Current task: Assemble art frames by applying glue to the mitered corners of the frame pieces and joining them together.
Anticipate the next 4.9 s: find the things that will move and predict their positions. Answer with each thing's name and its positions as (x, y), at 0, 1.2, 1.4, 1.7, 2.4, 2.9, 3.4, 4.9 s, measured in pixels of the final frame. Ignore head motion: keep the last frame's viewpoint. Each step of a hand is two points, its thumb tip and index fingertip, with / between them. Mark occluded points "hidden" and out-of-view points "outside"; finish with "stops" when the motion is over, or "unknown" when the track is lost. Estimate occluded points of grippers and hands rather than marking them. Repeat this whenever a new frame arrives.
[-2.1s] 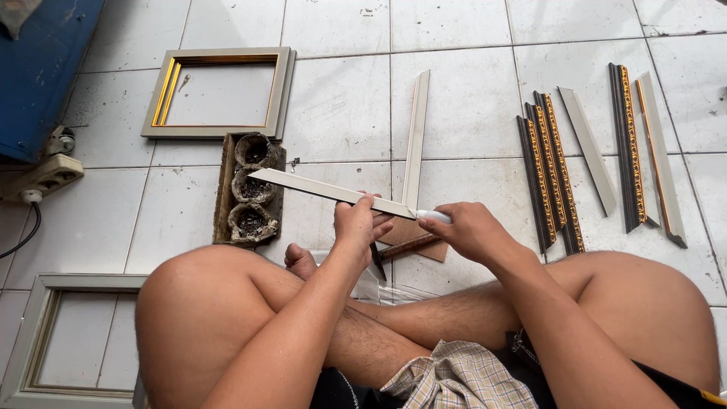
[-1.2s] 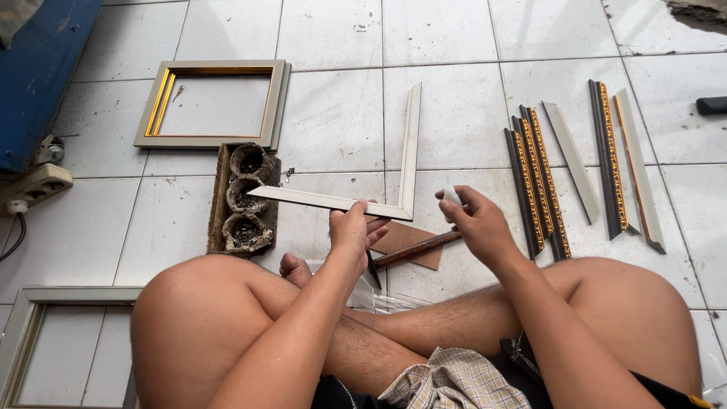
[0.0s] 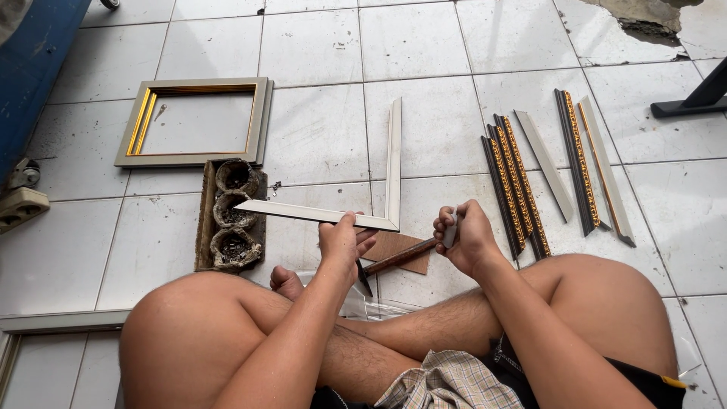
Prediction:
L-shaped joined frame half: (391, 224) (392, 224) (390, 223) (391, 223) (386, 218) (388, 220) (375, 219) (395, 225)
small white glue bottle: (451, 229) (460, 217) (464, 202) (458, 197) (451, 211) stops
left hand: (353, 217)/(342, 221) (352, 216)/(342, 220) (352, 216)/(341, 219) (351, 217)/(340, 219) (346, 211)/(337, 214) (347, 210)/(338, 213) (338, 206)/(327, 207) (355, 195)/(359, 192)
right hand: (457, 207)/(452, 219) (475, 194)/(459, 200) (455, 199)/(457, 192) (449, 198)/(454, 188) (411, 217)/(404, 208) (387, 238)/(381, 216) (405, 214)/(412, 232) (425, 191)/(412, 215)

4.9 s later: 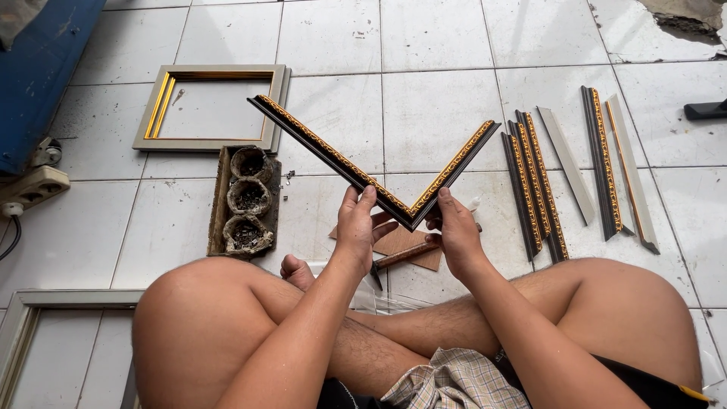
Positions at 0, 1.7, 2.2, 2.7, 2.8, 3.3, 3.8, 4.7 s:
L-shaped joined frame half: (410, 219) (405, 218) (405, 218) (408, 217) (408, 217) (409, 222) (408, 220) (404, 174)
left hand: (371, 187)/(374, 184) (367, 188)/(372, 185) (366, 188)/(371, 185) (366, 188)/(373, 188) (366, 189)/(372, 188) (371, 186)/(379, 184) (367, 190)/(374, 187) (382, 203)/(380, 203)
right hand: (443, 186)/(428, 210) (359, 174)/(376, 191) unknown

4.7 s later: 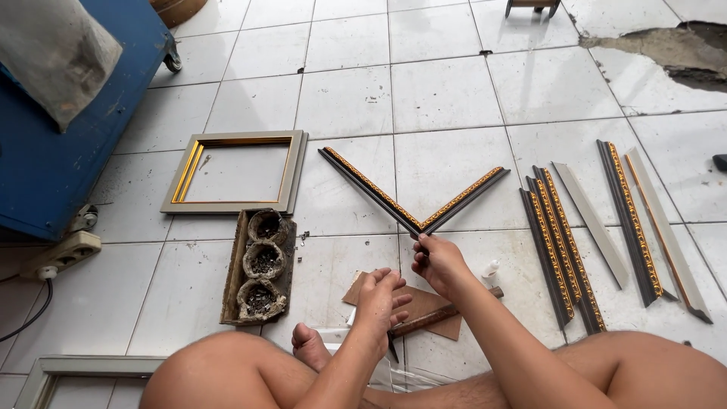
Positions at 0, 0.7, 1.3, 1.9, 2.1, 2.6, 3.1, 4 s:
long black and gold molding strip: (629, 222) (629, 222) (629, 222) (638, 224) (640, 222) (642, 212) (456, 180) (377, 208)
left hand: (394, 272)/(393, 269) (398, 265)/(399, 266) (388, 282)/(392, 280) (394, 281)/(391, 281) (398, 282)/(390, 282) (394, 283)/(389, 283) (439, 286)/(436, 278) (421, 257)/(408, 242)
right hand: (422, 235)/(418, 239) (433, 211)/(434, 245) (573, 214)/(577, 226) (649, 275)/(659, 265) (649, 283)/(652, 272) (646, 280)/(644, 280) (498, 248)/(483, 257) (438, 261)/(443, 240)

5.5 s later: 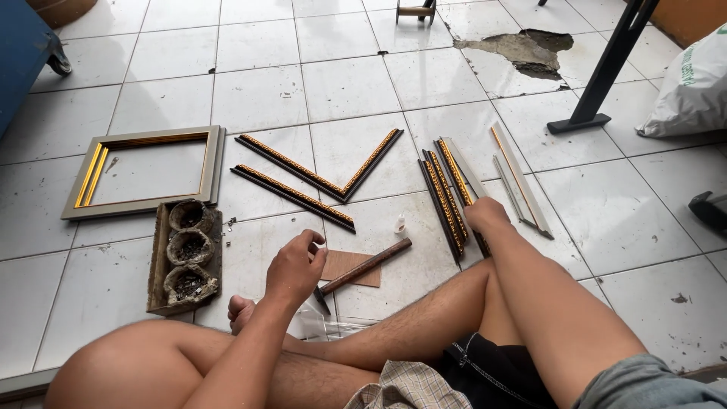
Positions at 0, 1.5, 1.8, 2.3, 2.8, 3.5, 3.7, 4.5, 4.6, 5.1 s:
short black and gold molding strip: (446, 195) (446, 195) (448, 187) (458, 181) (442, 177) (314, 223) (317, 218) (297, 194) (306, 193) (315, 202)
left hand: (324, 250)/(321, 242) (325, 236)/(317, 196) (328, 238)/(323, 200) (329, 241)/(324, 202) (330, 238)/(329, 200) (311, 229)/(300, 228) (313, 223)/(305, 221) (299, 202)/(300, 191) (311, 204)/(307, 188) (324, 212)/(309, 198)
right hand: (468, 209)/(474, 212) (465, 206)/(473, 200) (462, 213)/(463, 217) (470, 201)/(481, 200) (448, 196)/(457, 194) (376, 218)/(366, 193) (381, 204)/(375, 203) (363, 211)/(357, 240) (346, 228)/(341, 240) (336, 259)/(341, 245)

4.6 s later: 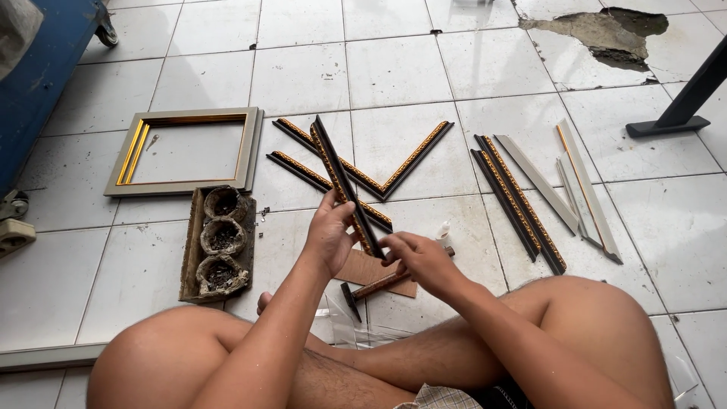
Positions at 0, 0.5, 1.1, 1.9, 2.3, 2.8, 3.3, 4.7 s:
short black and gold molding strip: (348, 191) (356, 200) (383, 191) (415, 187) (415, 189) (417, 181) stops
left hand: (353, 205)/(349, 185) (366, 215)/(350, 196) (370, 207)/(364, 197) (377, 234)/(384, 209) (378, 232)/(382, 218) stops
right hand: (391, 237)/(382, 248) (376, 267)/(380, 251) (384, 242)/(384, 242) (403, 221)/(404, 233) (400, 222)/(407, 242) (400, 222)/(400, 234) (400, 222)/(396, 219) (395, 223)/(392, 219)

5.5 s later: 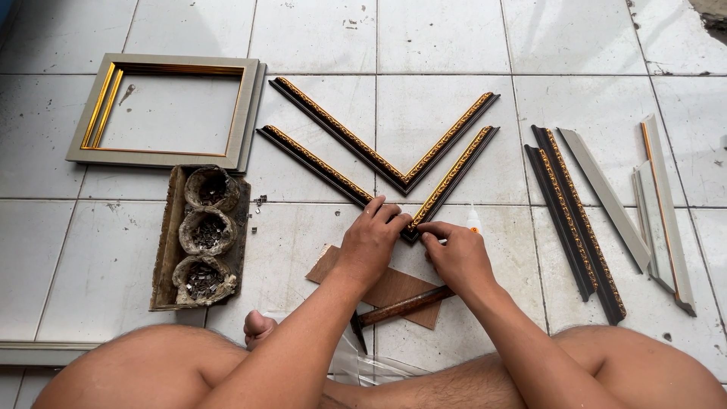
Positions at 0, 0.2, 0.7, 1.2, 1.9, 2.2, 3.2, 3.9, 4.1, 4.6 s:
left hand: (395, 235)/(406, 220) (394, 235)/(407, 220) (394, 233)/(407, 219) (401, 231)/(417, 221) (402, 229)/(416, 231) stops
right hand: (429, 234)/(422, 225) (428, 235)/(422, 225) (427, 239)/(420, 228) (425, 239)/(420, 227) (427, 246)/(423, 241) (423, 247)/(418, 243) (423, 244)/(422, 241) (475, 224)/(493, 222) (463, 233)/(483, 233) (456, 211)/(470, 217)

